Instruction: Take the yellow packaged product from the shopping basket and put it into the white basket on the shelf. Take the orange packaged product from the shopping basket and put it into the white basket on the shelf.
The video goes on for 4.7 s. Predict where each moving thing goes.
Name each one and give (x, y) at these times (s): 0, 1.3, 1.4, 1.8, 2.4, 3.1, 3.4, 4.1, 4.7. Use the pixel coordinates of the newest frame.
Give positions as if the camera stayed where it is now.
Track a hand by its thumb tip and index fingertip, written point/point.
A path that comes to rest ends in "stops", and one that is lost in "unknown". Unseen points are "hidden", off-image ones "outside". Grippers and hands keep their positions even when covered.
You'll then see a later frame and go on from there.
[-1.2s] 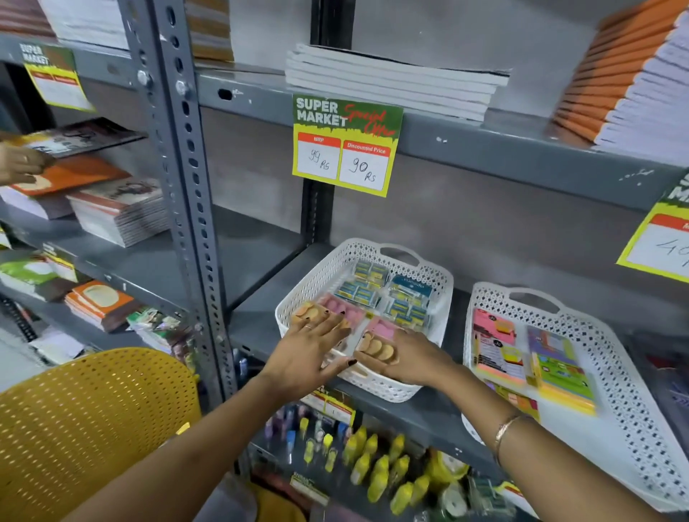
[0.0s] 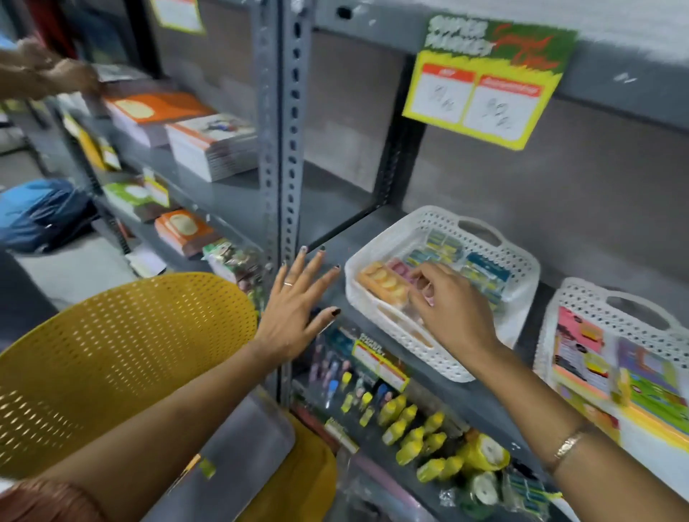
orange packaged sticky notes: (189, 467) (161, 469) (162, 470) (182, 450) (218, 325) (615, 322) outside outside outside
left hand: (341, 302)/(337, 264) outside/(155, 501) outside/(157, 500) outside/(159, 494) (199, 392)/(192, 356) (505, 355)/(485, 308) (629, 435)/(593, 374) (674, 469)/(612, 400) (626, 444)/(593, 409)
right hand: (414, 285)/(414, 273) (188, 474)/(164, 450) (189, 477)/(168, 452) (201, 466)/(196, 432) (238, 353)/(244, 302) (567, 347)/(588, 302) (671, 463)/(682, 403) (658, 497)/(653, 440) (666, 496)/(669, 438)

